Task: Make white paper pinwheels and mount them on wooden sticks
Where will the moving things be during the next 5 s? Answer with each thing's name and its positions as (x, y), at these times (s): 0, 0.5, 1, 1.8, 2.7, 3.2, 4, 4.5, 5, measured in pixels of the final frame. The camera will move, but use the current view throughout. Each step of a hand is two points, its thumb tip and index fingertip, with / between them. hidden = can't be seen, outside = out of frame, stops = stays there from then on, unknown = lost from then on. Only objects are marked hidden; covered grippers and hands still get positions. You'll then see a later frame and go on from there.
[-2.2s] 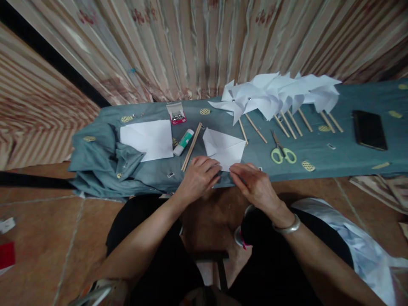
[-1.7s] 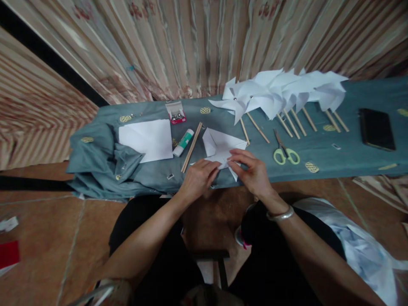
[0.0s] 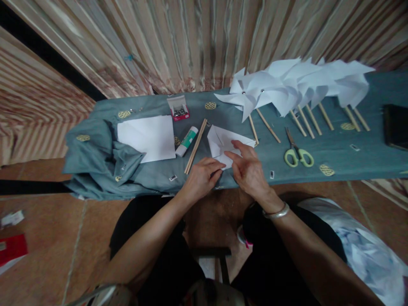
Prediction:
white paper pinwheel: (224, 146) (225, 146) (227, 145) (232, 150) (238, 165) (238, 163) (234, 155) (232, 156) (229, 151)
left hand: (222, 170)/(227, 167) (222, 172)/(228, 169) (221, 172)/(227, 170) (220, 171)/(226, 168) (213, 170)/(223, 167) (213, 161)/(225, 154) (225, 176)/(227, 174) (227, 179)/(227, 178) (225, 177)/(232, 171)
right hand: (234, 162)/(222, 154) (230, 164)/(220, 156) (228, 164)/(218, 156) (256, 154)/(245, 143) (262, 172)/(257, 175) (258, 180)/(250, 175) (250, 181)/(242, 172) (240, 171)/(239, 169) (235, 162)/(234, 165)

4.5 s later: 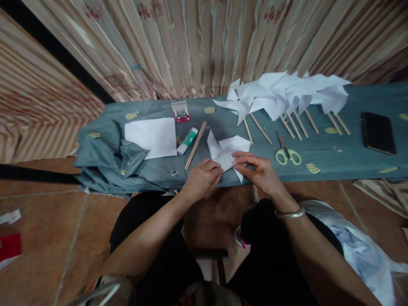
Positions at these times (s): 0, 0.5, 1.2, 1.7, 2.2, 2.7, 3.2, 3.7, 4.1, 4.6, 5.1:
left hand: (223, 174)/(223, 174) (221, 173)/(228, 168) (220, 170)/(228, 166) (220, 169)/(227, 165) (220, 169)/(226, 165) (220, 170)/(226, 167) (221, 171)/(224, 170) (220, 170)/(223, 169) (220, 170)/(224, 168) (216, 164)/(221, 162) (213, 158)/(218, 156)
right hand: (234, 166)/(234, 166) (230, 160)/(230, 162) (229, 158)/(228, 160) (230, 159)/(226, 158) (231, 161)/(222, 155) (231, 166)/(221, 157) (230, 167)/(220, 156) (241, 158)/(231, 148) (242, 146)/(239, 131) (248, 148)/(245, 138) (251, 156)/(248, 146)

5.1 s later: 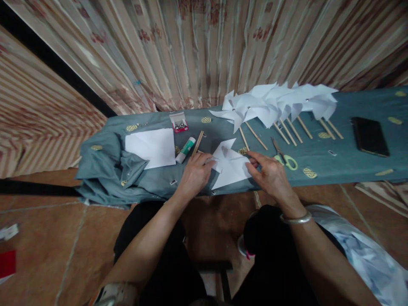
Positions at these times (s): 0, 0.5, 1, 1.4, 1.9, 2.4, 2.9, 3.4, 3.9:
left hand: (211, 167)/(217, 164) (230, 189)/(228, 179) (226, 184)/(225, 185) (224, 183)/(224, 184) (225, 184)/(225, 185) (225, 184)/(224, 186) (226, 185)/(224, 186) (225, 184)/(225, 182) (225, 184)/(229, 178)
right hand: (248, 163)/(245, 153) (245, 167)/(243, 157) (248, 166)/(243, 154) (249, 169)/(241, 169) (245, 178)/(240, 174) (242, 175)/(237, 174) (231, 168)/(231, 169) (229, 166)/(228, 168) (227, 167)/(227, 166)

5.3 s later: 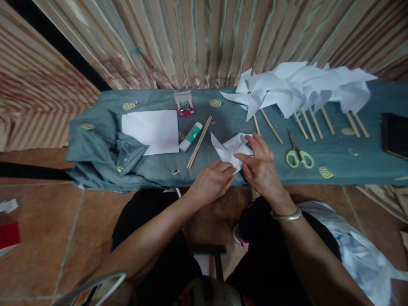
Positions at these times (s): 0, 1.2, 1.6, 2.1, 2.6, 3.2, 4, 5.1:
wooden stick: (201, 143) (201, 143) (201, 143) (201, 143) (201, 143) (201, 143) (207, 130) (217, 139)
left hand: (233, 178)/(235, 173) (227, 168)/(235, 162) (228, 166)/(237, 162) (229, 168)/(237, 165) (228, 167)/(237, 164) (229, 168)/(238, 165) (213, 154)/(211, 138) (224, 149)/(228, 150)

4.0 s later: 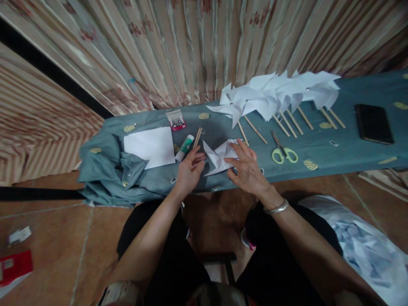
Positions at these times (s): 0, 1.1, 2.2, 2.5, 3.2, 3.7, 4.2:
white paper pinwheel: (221, 157) (220, 160) (215, 167) (214, 167) (217, 171) (230, 173) (238, 172)
wooden stick: (198, 141) (203, 147) (184, 169) stops
left hand: (205, 161)/(203, 147) (212, 156)/(218, 156) (220, 174)/(217, 163) (220, 177)/(216, 166) (221, 176)/(217, 167) (230, 181)/(226, 170) (239, 182)/(234, 174)
right hand: (230, 168)/(224, 161) (229, 169)/(220, 162) (217, 196)/(214, 171) (218, 195)/(213, 173) (225, 194)/(221, 172) (235, 183)/(237, 159) (239, 178)/(243, 156)

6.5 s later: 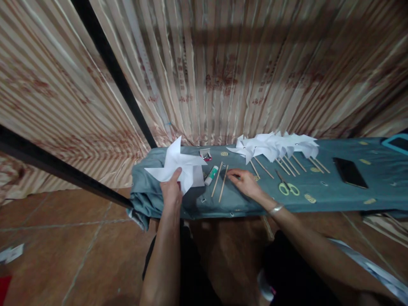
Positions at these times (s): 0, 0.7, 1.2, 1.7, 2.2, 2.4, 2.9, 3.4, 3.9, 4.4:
white paper pinwheel: (178, 167) (176, 171) (180, 170) (181, 170) (180, 170) (180, 171) (194, 176) (223, 185) (233, 184) (237, 180)
small metal thumbtack: hidden hidden hidden hidden hidden (209, 152) (240, 184) (248, 188) (260, 191) (253, 185)
left hand: (182, 168)/(176, 166) (178, 171)/(172, 168) (183, 171)/(177, 168) (183, 171)/(177, 168) (182, 172)/(176, 168) (182, 171)/(177, 169) (198, 178)/(192, 175) (226, 186)/(220, 184) (236, 186)/(230, 182) (240, 182)/(235, 177)
right hand: (230, 176)/(225, 176) (205, 157)/(206, 157) (202, 157)/(203, 151) (207, 155)/(206, 156) (207, 153)/(206, 157) (208, 150)/(209, 155) (238, 184)/(241, 184) (249, 190)/(248, 188) (265, 193)/(261, 189) (255, 188)/(255, 186)

